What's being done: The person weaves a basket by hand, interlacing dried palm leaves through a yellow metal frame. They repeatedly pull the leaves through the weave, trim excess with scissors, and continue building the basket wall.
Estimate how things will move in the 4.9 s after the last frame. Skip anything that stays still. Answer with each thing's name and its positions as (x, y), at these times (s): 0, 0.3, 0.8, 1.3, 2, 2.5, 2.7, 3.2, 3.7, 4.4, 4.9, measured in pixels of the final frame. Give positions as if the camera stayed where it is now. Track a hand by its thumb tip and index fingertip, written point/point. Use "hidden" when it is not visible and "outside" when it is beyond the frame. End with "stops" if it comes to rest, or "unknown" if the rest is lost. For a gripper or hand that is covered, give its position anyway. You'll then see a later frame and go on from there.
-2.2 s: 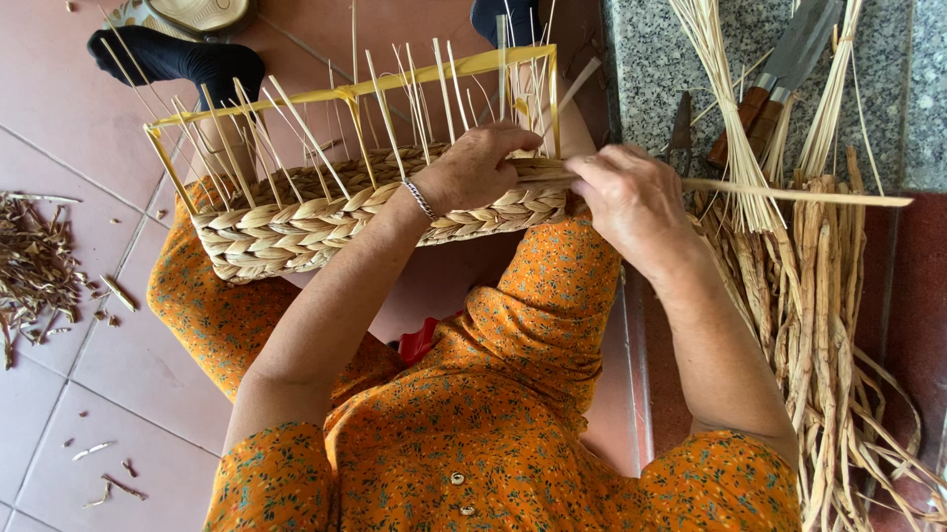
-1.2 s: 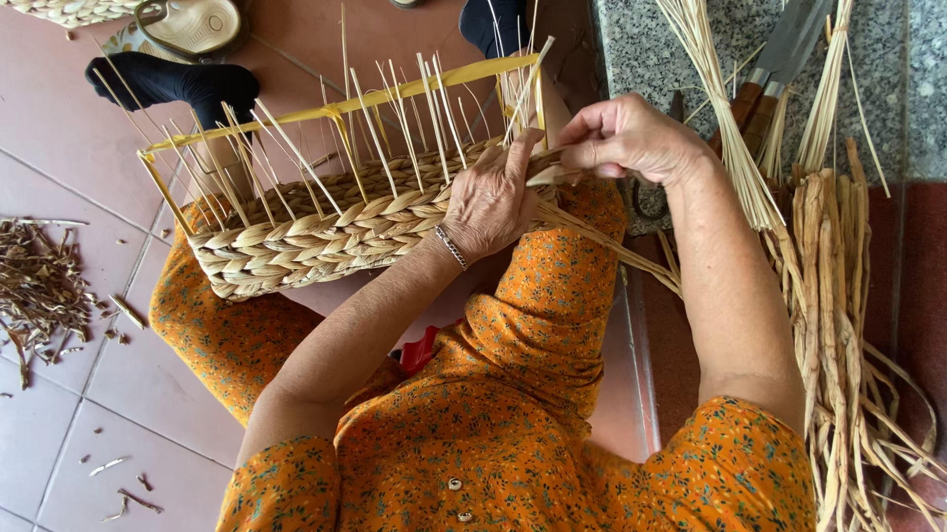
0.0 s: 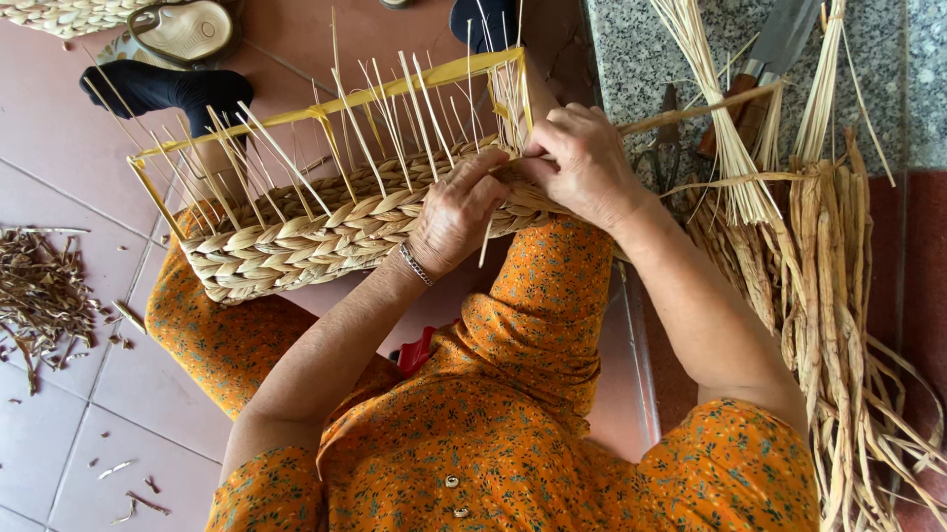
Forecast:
woven basket with yellow metal frame: (352, 195) (351, 195) (362, 197) (375, 182) (341, 195) (348, 189) (352, 192) (352, 192) (352, 192) (352, 192) (365, 196)
dark metal scissors: (666, 148) (666, 148) (666, 148) (666, 148) (666, 148) (666, 148) (666, 148) (666, 148) (666, 148) (671, 147) (712, 256)
long dried leaf strand: (688, 112) (663, 169) (606, 173) (648, 154) (515, 62) (492, 76) (502, 66) (539, 98) (697, 114) (636, 79) (636, 79)
left hand: (503, 183)/(495, 189) (509, 154)/(499, 159) (529, 146)/(541, 103) (626, 159)/(605, 86) (526, 115)/(521, 126) (509, 152)/(515, 147) (450, 209)/(464, 192) (313, 300)/(319, 290) (358, 283)/(363, 274) (443, 280)/(445, 266) (486, 226)/(485, 215)
right hand: (514, 158)/(531, 152) (521, 172)/(541, 169) (586, 215)/(595, 191) (703, 151)/(706, 146) (522, 141)/(517, 122) (490, 98)/(502, 91) (548, 90)/(543, 100) (640, 108)/(632, 122) (738, 114)/(759, 83) (688, 179)/(693, 163) (733, 302)/(686, 236)

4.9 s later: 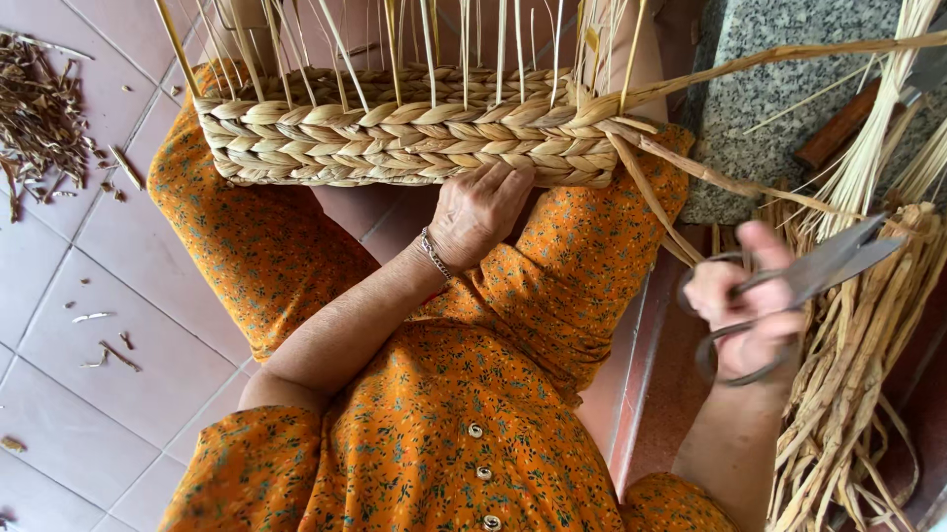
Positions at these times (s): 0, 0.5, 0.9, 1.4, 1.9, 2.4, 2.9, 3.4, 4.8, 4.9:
woven basket with yellow metal frame: (407, 106) (404, 107) (404, 105) (400, 108) (399, 107) (430, 102) (445, 104) (442, 104) (468, 95) (469, 98)
dark metal scissors: (784, 288) (624, 270) (623, 262) (612, 240) (617, 246) (563, 238) (499, 213) (478, 193) (433, 198) (430, 197)
left hand: (524, 176)/(527, 165) (525, 179)/(524, 163) (537, 195)/(531, 187) (537, 199)/(533, 188) (514, 229)/(524, 226) (424, 199)/(422, 188) (436, 149)/(432, 131) (444, 153)/(435, 145) (427, 136)/(416, 126) (424, 135)/(414, 127)
right hand: (763, 333)/(739, 250) (587, 276)/(608, 236) (626, 250)/(592, 271) (627, 218)/(557, 239) (628, 245)/(567, 241) (596, 237)/(541, 227) (527, 205)/(498, 209) (528, 171)/(475, 204) (493, 193)/(477, 187) (492, 187)/(472, 191)

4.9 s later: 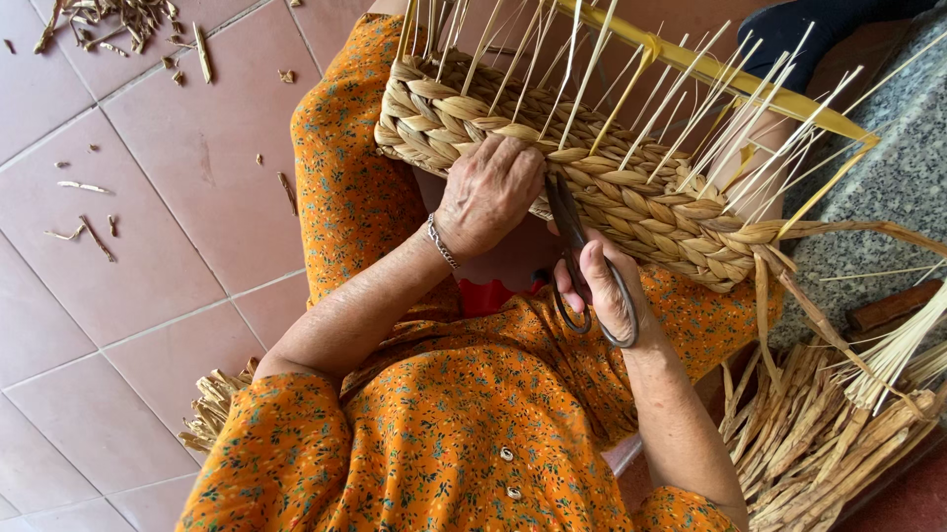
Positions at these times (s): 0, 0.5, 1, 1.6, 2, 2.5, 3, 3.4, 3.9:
woven basket with yellow metal frame: (596, 151) (597, 151) (618, 138) (556, 131) (500, 108) (514, 103) (524, 113) (522, 111) (536, 85)
dark metal scissors: (580, 254) (590, 258) (611, 263) (756, 384) (771, 344) (800, 252) (836, 279) stops
long dried leaf strand: (866, 228) (866, 228) (866, 228) (866, 228) (866, 228) (866, 228) (866, 228) (942, 296) (885, 324)
left hand: (537, 164)/(535, 155) (541, 146)/(540, 143) (554, 145)/(559, 133) (666, 223)/(697, 218) (649, 196)/(655, 198) (686, 193)/(676, 199) (706, 200)/(694, 215) (716, 213)/(699, 210) (718, 191)/(691, 183)
right hand: (595, 244)/(552, 229) (605, 247)/(561, 231) (633, 252)/(585, 236) (733, 372)/(755, 360) (765, 339)/(814, 325) (797, 251)/(807, 245) (675, 274)/(722, 231) (739, 200)/(738, 197) (725, 221)/(714, 208)

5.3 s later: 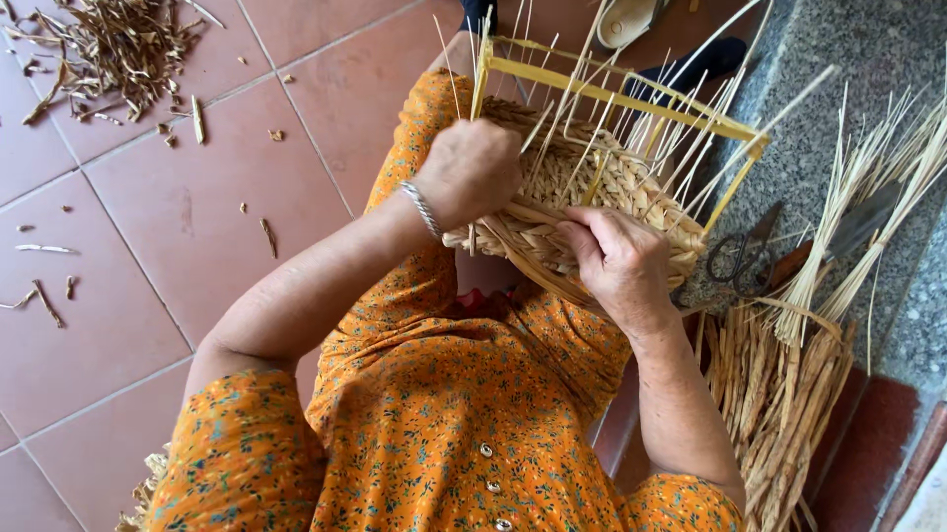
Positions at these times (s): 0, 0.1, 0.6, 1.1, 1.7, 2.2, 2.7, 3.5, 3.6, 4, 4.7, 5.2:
woven basket with yellow metal frame: (592, 177) (593, 175) (589, 172) (594, 172) (591, 188) (552, 180) (599, 180) (611, 181) (610, 182) (600, 181) (557, 176) (505, 151)
dark metal scissors: (747, 248) (747, 248) (747, 248) (747, 248) (747, 248) (738, 246) (823, 273) (528, 299) (527, 295) (510, 286) (694, 349) (714, 240)
left hand: (507, 160)/(498, 170) (508, 165)/(504, 163) (520, 236)/(500, 207) (496, 211)/(493, 195) (501, 172)/(515, 141) (401, 186)/(397, 174) (483, 252)/(484, 267) (458, 250)/(468, 269) (462, 247)/(463, 270) (448, 257)/(456, 275) (413, 207)/(418, 177) (373, 151)/(379, 147)
right hand: (561, 223)/(571, 213) (563, 222)/(575, 213) (559, 195)/(570, 200) (553, 201)/(574, 199) (613, 230)/(624, 246) (718, 247)/(749, 239) (838, 267)/(831, 242) (591, 311)/(494, 295) (590, 304)/(494, 290) (540, 284)/(499, 317) (701, 341)/(664, 313) (696, 232)/(752, 205)

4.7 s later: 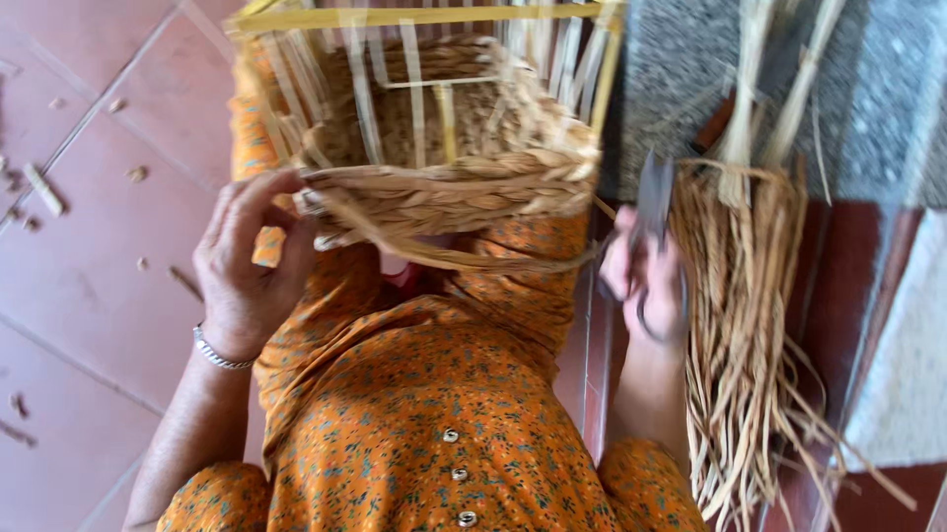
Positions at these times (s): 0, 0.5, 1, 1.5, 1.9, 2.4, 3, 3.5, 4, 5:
woven basket with yellow metal frame: (436, 126) (384, 111) (378, 106) (413, 125) (467, 119) (471, 114) stops
dark metal scissors: (648, 244) (644, 119) (665, 124) stops
dried leaf strand: hidden hidden (750, 244) (746, 229) (668, 280) (626, 249) (612, 221) (612, 216) (533, 191) (501, 165)
left hand: (305, 214)/(292, 182) (241, 168)/(247, 160) (213, 165)/(222, 151) (272, 166)/(264, 154) (354, 191)/(358, 181) (388, 203)/(386, 182) (390, 222)/(382, 205) (388, 158)/(376, 131) (416, 155)/(433, 137) (434, 196)/(446, 144)
right hand: (653, 233)/(611, 216) (624, 116)/(671, 66) (775, 177)/(777, 184) (757, 218)/(766, 213) (540, 208)/(549, 194) (454, 166)/(478, 167) (403, 191)/(429, 180) (431, 206)/(447, 196) (516, 208)/(522, 186) (518, 156)/(521, 162)

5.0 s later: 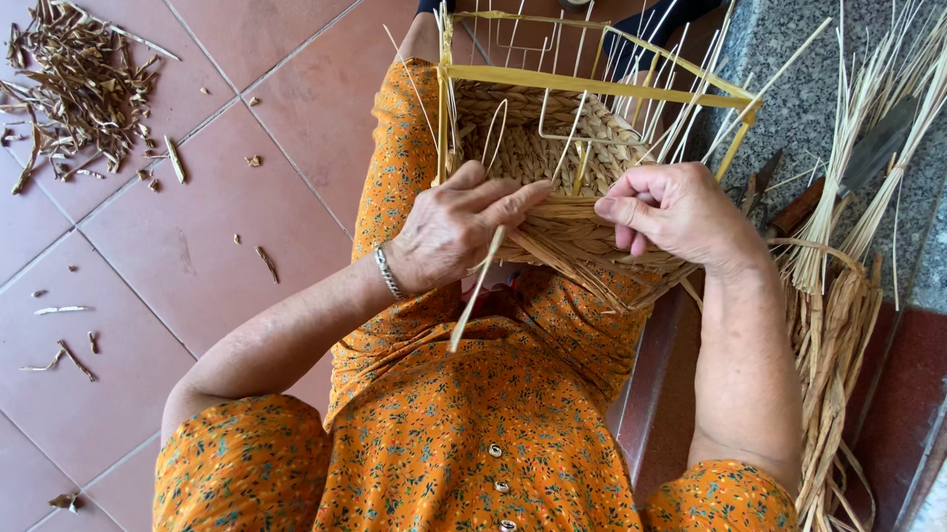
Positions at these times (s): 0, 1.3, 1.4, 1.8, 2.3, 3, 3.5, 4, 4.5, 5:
dried leaf strand: (584, 210) (627, 229) (626, 229) (629, 241) (702, 277) (543, 249) (566, 253) (587, 223) (698, 235) (698, 281)
left hand: (515, 226)/(542, 181) (519, 227)/(512, 182) (516, 235)/(514, 180) (514, 242)/(516, 180) (524, 236)/(511, 198) (501, 179)/(494, 123) (522, 195)/(536, 178) (539, 255)/(533, 219) (503, 246)/(520, 222) (528, 188)/(522, 188)
right hand: (600, 204)/(601, 210) (589, 267)/(584, 253) (590, 259)/(588, 245) (574, 278)/(577, 260) (566, 162)/(577, 172) (561, 259)/(574, 257) (573, 275)/(587, 269) (611, 202)/(622, 205) (543, 200)/(581, 203) (557, 205)/(584, 222)

